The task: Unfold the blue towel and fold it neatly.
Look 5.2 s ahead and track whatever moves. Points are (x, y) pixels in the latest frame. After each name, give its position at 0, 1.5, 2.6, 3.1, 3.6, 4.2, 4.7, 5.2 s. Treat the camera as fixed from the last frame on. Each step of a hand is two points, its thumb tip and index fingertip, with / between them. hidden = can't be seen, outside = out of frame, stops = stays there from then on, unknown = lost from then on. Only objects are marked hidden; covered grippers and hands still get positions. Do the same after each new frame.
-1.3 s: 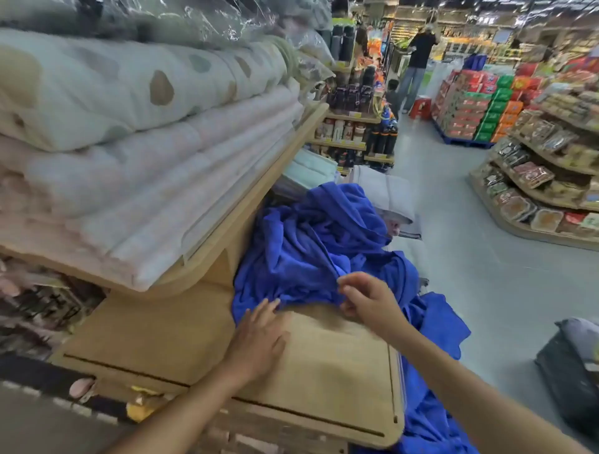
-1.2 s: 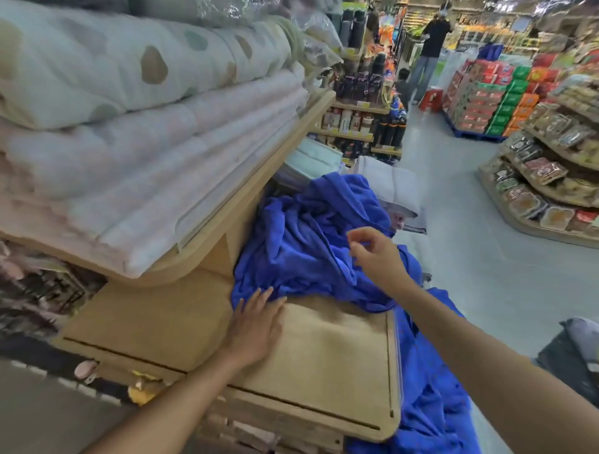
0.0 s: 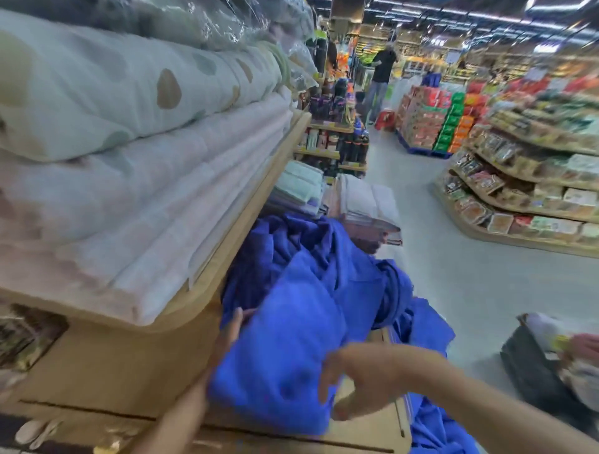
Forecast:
blue towel with white tag: (290, 332) (294, 355) (343, 380) (337, 362) (316, 391) (303, 383) (302, 373) (330, 314)
left hand: (241, 321)/(259, 328) (265, 352)/(255, 328) (237, 403)/(239, 411) (313, 321)/(313, 320) (292, 311)/(291, 308) (241, 307)/(248, 299) (254, 287)/(256, 286) (269, 221)/(271, 220)
right hand: (331, 405)/(319, 396) (347, 364)/(343, 365) (397, 360)/(401, 361) (345, 303)/(345, 290) (289, 393)/(269, 382) (346, 321)/(334, 318) (308, 292)/(293, 295) (400, 195)/(404, 193)

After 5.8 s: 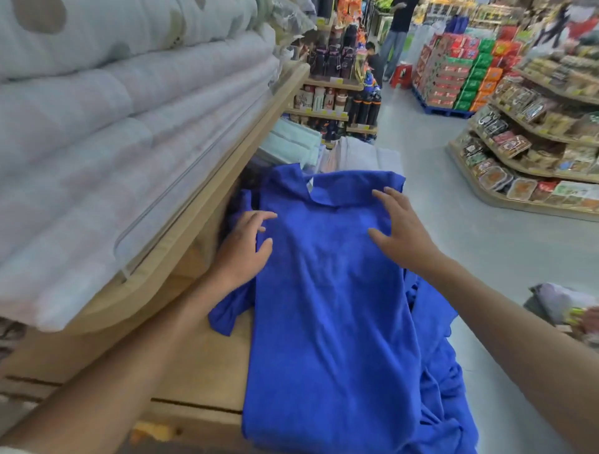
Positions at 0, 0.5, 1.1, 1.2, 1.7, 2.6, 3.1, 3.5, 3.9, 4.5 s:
blue towel with white tag: (329, 304) (329, 304) (331, 315) (330, 315) (339, 296) (335, 295) (340, 299) (349, 320) (364, 295) (337, 202)
left hand: (269, 240)/(274, 219) (238, 429)/outside (258, 442)/(268, 441) (264, 418)/(274, 419) (274, 335)/(287, 336) (304, 186)/(294, 186) (317, 256)/(323, 256) (332, 265)/(338, 275) (361, 198)/(378, 203) outside
right hand: (373, 230)/(376, 194) (306, 389)/(303, 372) (306, 388)/(302, 375) (303, 380)/(300, 378) (324, 352)/(330, 370) (329, 336)/(342, 363) (338, 325)/(327, 328) (343, 275)/(356, 278) (375, 226)/(377, 225) (442, 57)/(493, 58)

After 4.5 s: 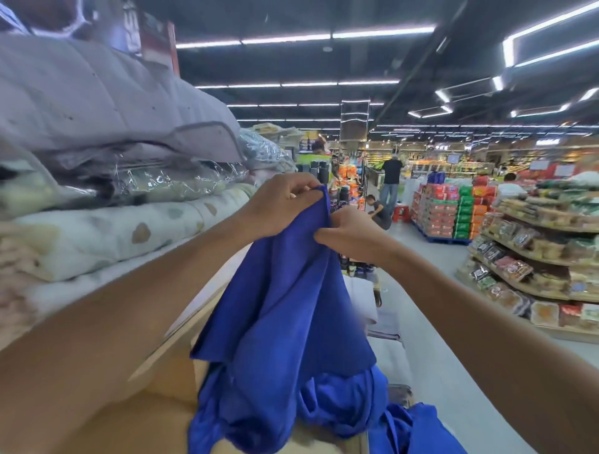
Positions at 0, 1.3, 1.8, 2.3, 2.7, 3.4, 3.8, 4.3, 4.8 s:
blue towel with white tag: (285, 318) (295, 260) (307, 326) outside outside outside outside outside outside
left hand: (315, 193)/(321, 196) (256, 147)/(261, 154) (185, 230)/(191, 237) (113, 444)/(124, 436) (169, 374)/(170, 387) outside outside outside outside
right hand: (321, 239)/(343, 239) (409, 243)/(405, 238) (437, 267)/(433, 274) (364, 442)/(353, 444) (332, 385)/(330, 390) outside outside outside outside

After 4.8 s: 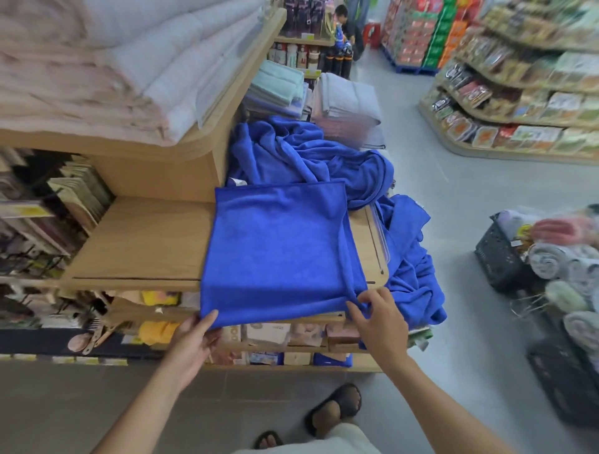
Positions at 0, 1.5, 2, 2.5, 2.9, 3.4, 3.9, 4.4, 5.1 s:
blue towel with white tag: (281, 253) (285, 254) (286, 236) (285, 220) (284, 241) (281, 244) (286, 243) stops
left hand: (216, 315)/(216, 309) (227, 198)/(218, 202) unknown
right hand: (348, 302)/(359, 306) (337, 191)/(334, 187) (343, 160)/(343, 161) (352, 160)/(351, 160) (358, 251)/(356, 249) (301, 233)/(295, 225) (283, 238)/(296, 218) (330, 241)/(356, 221) (328, 220)/(333, 228)

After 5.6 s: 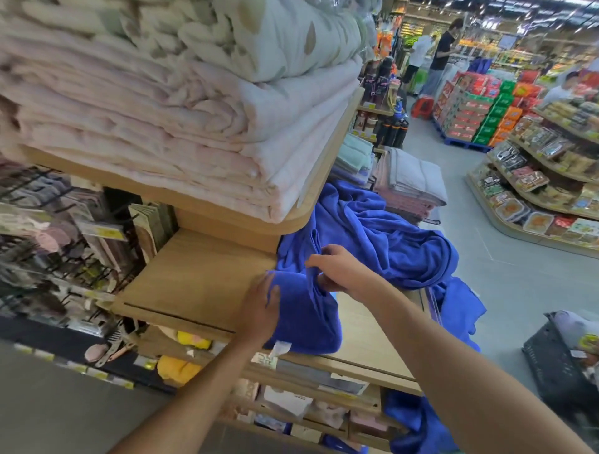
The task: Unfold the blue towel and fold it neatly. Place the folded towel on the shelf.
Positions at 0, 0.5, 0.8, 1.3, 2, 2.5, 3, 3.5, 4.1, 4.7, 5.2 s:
blue towel with white tag: (301, 312) (288, 311) (295, 308) (287, 310) (184, 269) stops
blue towel: (337, 229) (337, 229) (337, 229) (337, 229) (337, 229) (337, 229) (333, 231) (341, 298) (344, 303) (337, 318) (336, 315)
left hand: (274, 287)/(273, 274) (270, 278)/(267, 259) (289, 298)/(287, 273) (320, 309)/(302, 281) (213, 266)/(202, 246) (301, 294)/(294, 268) (299, 298)/(294, 271) (259, 272)/(268, 273) (283, 325)/(300, 289) (308, 367)/(316, 358) (322, 351)/(323, 348)
right hand: (310, 265)/(316, 264) (296, 289)/(301, 273) (298, 304)/(309, 282) (332, 288)/(326, 268) (317, 288)/(320, 271) (323, 282)/(328, 258) (363, 217)/(359, 222) (395, 363)/(383, 363) (357, 358)/(346, 359) (376, 373)/(371, 373) (325, 364)/(336, 371)

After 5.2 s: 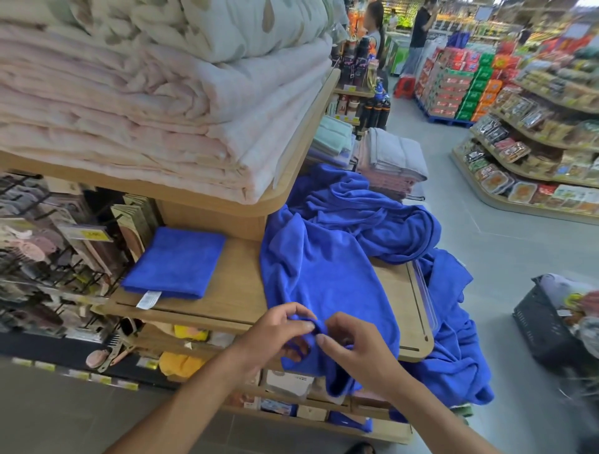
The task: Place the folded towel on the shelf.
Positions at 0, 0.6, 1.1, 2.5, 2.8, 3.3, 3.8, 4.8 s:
blue towel: (323, 290) (322, 291) (323, 297) (317, 302) (316, 304) (326, 309) (346, 299) (390, 226)
left hand: (313, 327)/(314, 324) (270, 250)/(261, 248) (261, 247)/(261, 249) (279, 234)/(284, 235) (285, 244)/(288, 252) (310, 267)/(321, 278) (330, 246)/(343, 239) (435, 27)/(442, 28)
right hand: (316, 339)/(327, 344) (345, 318)/(342, 329) (342, 325)/(339, 334) (339, 324)/(338, 336) (337, 307)/(332, 314) (323, 274)/(326, 280) (338, 248)/(356, 254) (441, 77)/(433, 91)

